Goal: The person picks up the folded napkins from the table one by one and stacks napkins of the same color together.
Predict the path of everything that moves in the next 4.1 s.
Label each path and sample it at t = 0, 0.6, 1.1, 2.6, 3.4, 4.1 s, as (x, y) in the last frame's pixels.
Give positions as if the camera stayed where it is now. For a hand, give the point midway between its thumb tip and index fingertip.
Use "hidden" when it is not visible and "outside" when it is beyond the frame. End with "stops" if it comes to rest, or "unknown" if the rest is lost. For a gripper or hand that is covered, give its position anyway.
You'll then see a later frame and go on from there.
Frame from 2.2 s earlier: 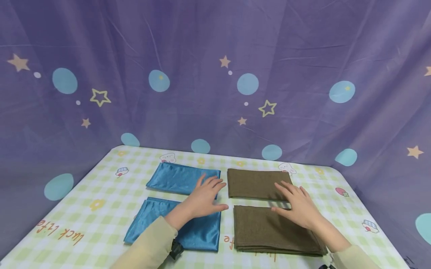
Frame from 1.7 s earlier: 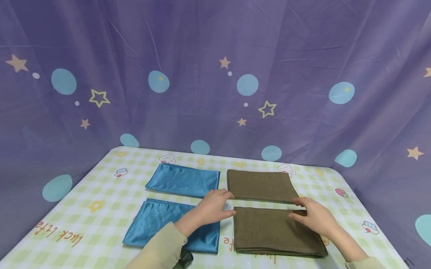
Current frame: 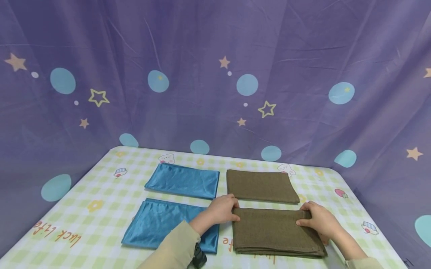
folded brown napkin: (276, 231) (276, 231) (275, 231) (269, 207) (266, 194) (265, 184)
left hand: (234, 215) (234, 214) (234, 212) (231, 189) (230, 178) (229, 167)
right hand: (293, 218) (294, 217) (296, 214) (290, 187) (288, 177) (286, 167)

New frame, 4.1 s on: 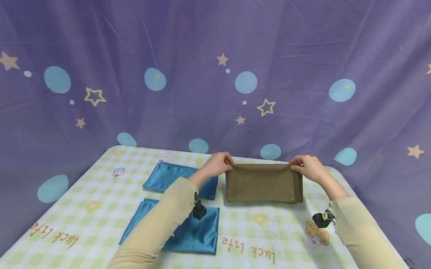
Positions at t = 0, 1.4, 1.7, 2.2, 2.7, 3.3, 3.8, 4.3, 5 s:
left hand: (228, 166) (226, 163) (225, 165) (225, 170) (226, 173) (223, 178) (215, 182) (205, 186) (189, 198)
right hand: (285, 166) (279, 164) (279, 166) (276, 171) (275, 172) (272, 170) (256, 174) (242, 181) (222, 194)

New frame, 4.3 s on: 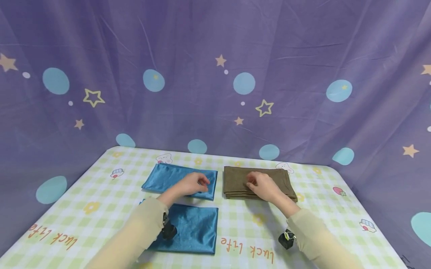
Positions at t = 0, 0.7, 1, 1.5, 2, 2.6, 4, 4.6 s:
left hand: (204, 187) (188, 199) (180, 203) (169, 206) (156, 208) (149, 209) (146, 206) (142, 202)
right hand: (241, 181) (221, 194) (212, 202) (205, 211) (205, 212) (205, 213) (208, 207) (208, 203)

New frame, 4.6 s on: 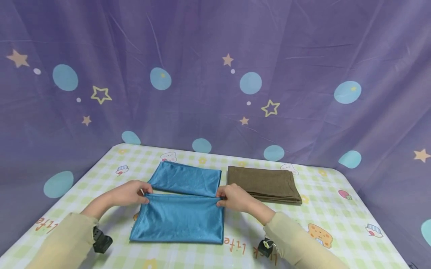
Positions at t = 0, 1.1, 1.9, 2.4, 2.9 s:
folded blue satin napkin: (180, 218) (182, 192) (182, 177) stops
left hand: (147, 200) (148, 172) (148, 154) (155, 152) (159, 154)
right hand: (212, 203) (212, 184) (212, 169) stops

